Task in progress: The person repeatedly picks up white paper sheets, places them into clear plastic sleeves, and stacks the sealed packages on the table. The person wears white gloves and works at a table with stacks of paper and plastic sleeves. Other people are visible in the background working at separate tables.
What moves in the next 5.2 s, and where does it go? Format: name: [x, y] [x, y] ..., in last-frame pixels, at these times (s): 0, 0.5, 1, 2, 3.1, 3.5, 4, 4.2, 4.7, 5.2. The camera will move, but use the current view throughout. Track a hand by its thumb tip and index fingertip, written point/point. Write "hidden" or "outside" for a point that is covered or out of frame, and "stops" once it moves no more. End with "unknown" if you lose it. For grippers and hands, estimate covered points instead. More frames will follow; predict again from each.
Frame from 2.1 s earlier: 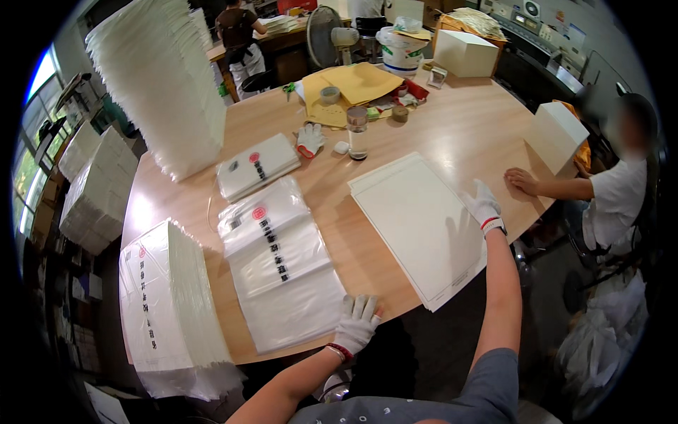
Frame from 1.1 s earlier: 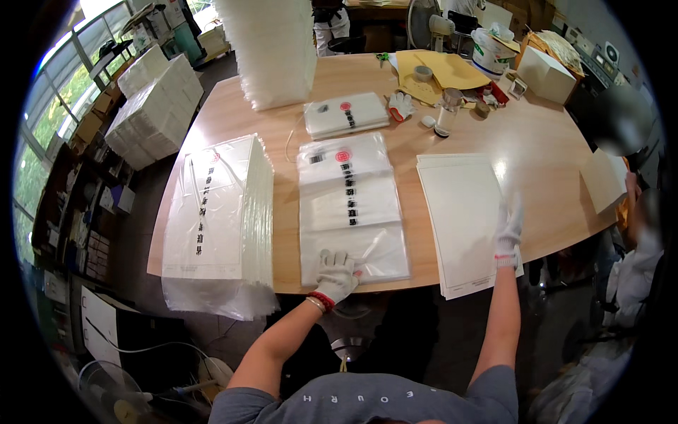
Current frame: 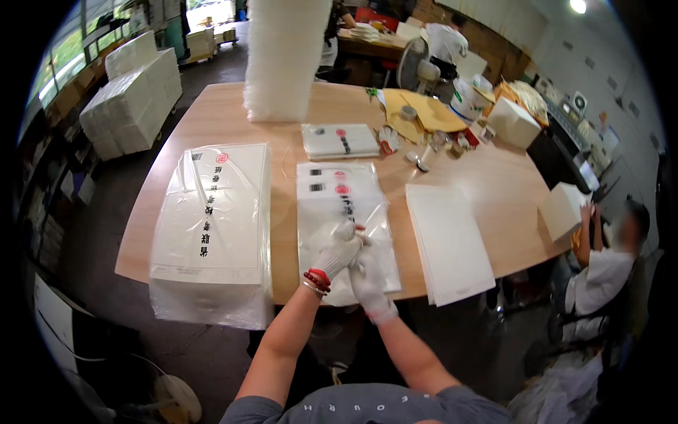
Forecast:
clear printed plastic sleeve: [346, 235] [358, 242] [357, 243] [353, 242] [349, 226] [351, 255] [357, 326] [360, 323] [301, 271] [211, 211]
white paper sheets: [450, 242] [450, 242] [451, 242] [460, 282] [354, 288] [350, 315] [356, 325] [359, 314] [300, 256] [212, 203]
left hand: [359, 235]/[361, 229] [354, 266]/[352, 244] [421, 317]/[422, 315] [386, 267]/[383, 255] [347, 269]/[354, 257] [311, 305]/[301, 285] [316, 402]/[317, 398] [305, 392]/[310, 389] [269, 380]/[268, 373] [175, 307]/[178, 307]
right hand: [357, 266]/[359, 259] [426, 306]/[433, 286] [450, 297]/[450, 292] [449, 331]/[452, 317] [391, 261]/[399, 247] [394, 305]/[408, 278] [393, 393]/[390, 386] [417, 390]/[412, 377] [360, 325]/[347, 312] [275, 317]/[267, 308]

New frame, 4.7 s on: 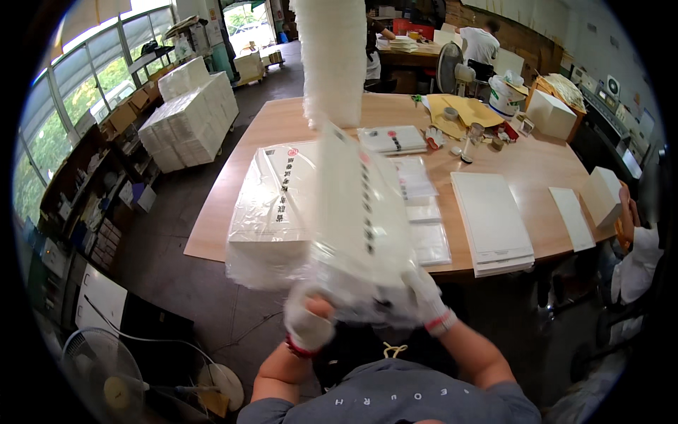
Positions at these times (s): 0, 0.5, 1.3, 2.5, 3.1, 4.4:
clear printed plastic sleeve: [362, 223] [287, 191] stops
white paper sheets: [362, 214] [288, 185] stops
clear printed plastic sleeve: [421, 215] [421, 215] [407, 209] [413, 210] [404, 218] [403, 221]
white paper sheets: [492, 218] [492, 218] [492, 218] [496, 213] [477, 263] [405, 272]
left hand: [328, 301]/[328, 299] [244, 277]/[247, 276] [409, 234]/[407, 235] [409, 232]/[411, 204] [447, 289]/[450, 277] [393, 265]/[396, 247]
right hand: [410, 278]/[400, 270] [337, 276]/[330, 272] [423, 260]/[415, 258] [482, 260]/[490, 240] [480, 297]/[479, 294] [440, 257]/[452, 242]

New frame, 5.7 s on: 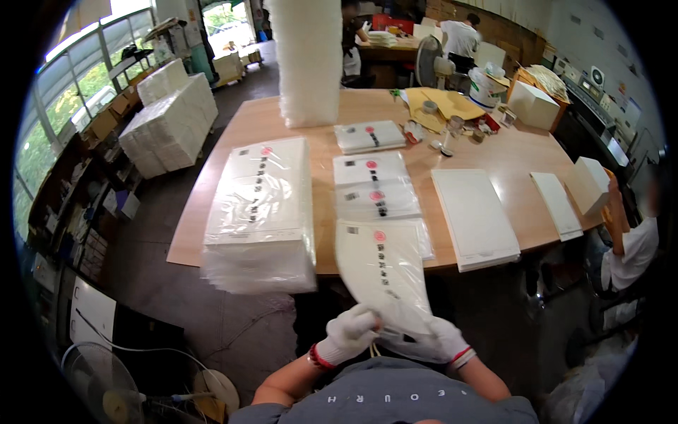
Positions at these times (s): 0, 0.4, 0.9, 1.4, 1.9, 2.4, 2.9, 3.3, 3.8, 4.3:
clear printed plastic sleeve: [385, 276] [261, 187] [261, 193] stops
white paper sheets: [385, 272] [261, 180] [261, 193] stops
clear printed plastic sleeve: [379, 208] [379, 208] [379, 208] [381, 213] [385, 211] [389, 216] [385, 223] [385, 223] [385, 223] [396, 226]
white paper sheets: [474, 215] [474, 215] [474, 215] [474, 215] [474, 215] [474, 215] [483, 216] [455, 266] [456, 252] [420, 269]
left hand: [368, 330]/[370, 329] [210, 249]/[216, 252] [310, 304]/[312, 301] [389, 234]/[385, 232] [368, 203]/[370, 205] [393, 229]/[392, 207] [427, 282]/[430, 271] [422, 285]/[427, 277] [425, 293]/[429, 261] [434, 268]/[433, 248]
right hand: [438, 320]/[426, 316] [316, 253]/[312, 258] [370, 299]/[363, 298] [404, 285]/[399, 283] [417, 243]/[423, 233] [391, 262]/[390, 255] [467, 255]/[472, 243] [463, 279]/[463, 278] [447, 282]/[449, 273] [431, 291]/[432, 281]

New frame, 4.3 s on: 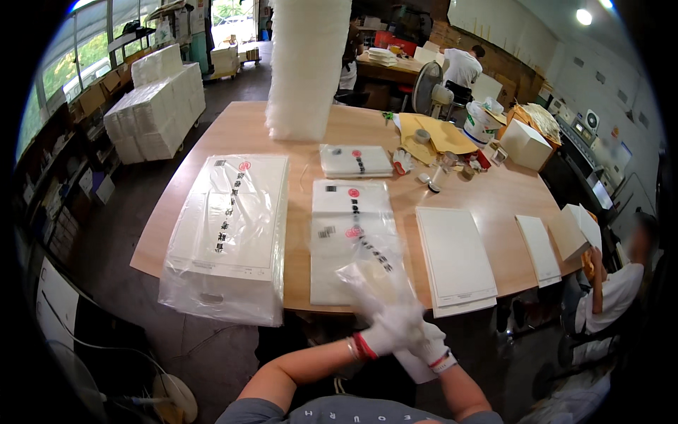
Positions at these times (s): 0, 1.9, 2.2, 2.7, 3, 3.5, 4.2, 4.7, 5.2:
clear printed plastic sleeve: [371, 267] [349, 332] [312, 279] [226, 215] stops
white paper sheets: [392, 313] [349, 330] [312, 273] [227, 212] stops
clear printed plastic sleeve: hidden [365, 265] [365, 265] [365, 265] [365, 265] [361, 251] [361, 258] [362, 264] [353, 263]
white paper sheets: [457, 254] [457, 254] [457, 254] [457, 254] [457, 254] [457, 254] [457, 254] [456, 254] [441, 294]
left hand: [408, 316]/[409, 296] [316, 378]/[322, 382] [267, 360]/[272, 361] [176, 303]/[178, 301] [319, 326]/[322, 323] [360, 266]/[355, 267] [373, 246]/[370, 234] [348, 275]/[347, 250] [411, 319]/[414, 317]
right hand: [401, 335]/[403, 325] [433, 366]/[424, 365] [359, 330]/[344, 319] [278, 312]/[268, 308] [354, 337]/[347, 337] [375, 299]/[367, 296] [354, 269]/[357, 258] [434, 298]/[445, 280] [416, 332]/[417, 329]

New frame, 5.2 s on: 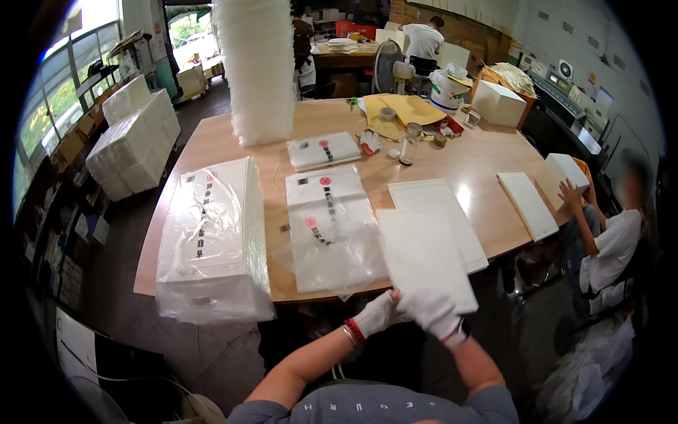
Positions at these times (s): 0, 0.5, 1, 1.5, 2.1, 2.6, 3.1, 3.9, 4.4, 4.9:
clear printed plastic sleeve: [333, 246] [333, 246] [330, 244] [330, 231] [339, 257] [344, 307] [330, 295] [206, 220] stops
white paper sheets: [426, 263] [409, 278] [401, 267] [346, 285] [346, 306] [343, 303] [330, 289] [206, 220] stops
left hand: [402, 293]/[407, 291] [402, 340]/[400, 309] [340, 224]/[338, 219] [352, 274]/[355, 259] [303, 317]/[301, 312] [306, 377]/[309, 375] [303, 362]/[304, 362] [282, 332]/[284, 330] [343, 249]/[339, 250] [319, 226]/[324, 229]
right hand: [408, 306]/[409, 302] [410, 303]/[407, 294] [421, 307]/[422, 296] [370, 250]/[383, 233] [388, 315]/[397, 286] [402, 368]/[398, 358] [370, 332]/[359, 325] [334, 328]/[329, 323] [364, 317]/[359, 313] [371, 269]/[380, 263]

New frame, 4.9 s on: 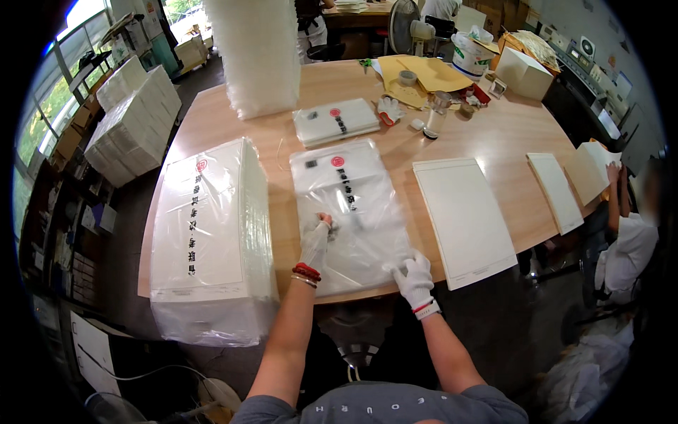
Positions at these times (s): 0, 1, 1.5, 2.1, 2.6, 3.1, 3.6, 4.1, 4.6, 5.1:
clear printed plastic sleeve: [352, 219] [352, 236] [352, 236] [354, 229] [363, 229] [356, 216] [357, 263] [361, 321] [342, 322] [193, 235]
white paper sheets: [464, 220] [468, 219] [435, 289] [475, 271] [407, 273] [371, 279] [365, 315] [362, 310] [347, 297] [195, 228]
left hand: [331, 218]/[336, 221] [403, 304]/[404, 292] [407, 326]/[404, 301] [400, 271]/[403, 253] [416, 254]/[420, 240] [340, 243]/[338, 231] [317, 325]/[308, 310] [323, 387]/[329, 380] [319, 379]/[322, 380] [179, 322]/[179, 321]
right hand: [390, 267]/[400, 260] [461, 271]/[468, 261] [472, 302]/[460, 300] [462, 314]/[468, 298] [417, 292]/[422, 282] [409, 234]/[416, 221] [412, 314]/[423, 283] [412, 375]/[410, 361] [390, 335]/[380, 324] [261, 316]/[257, 309]

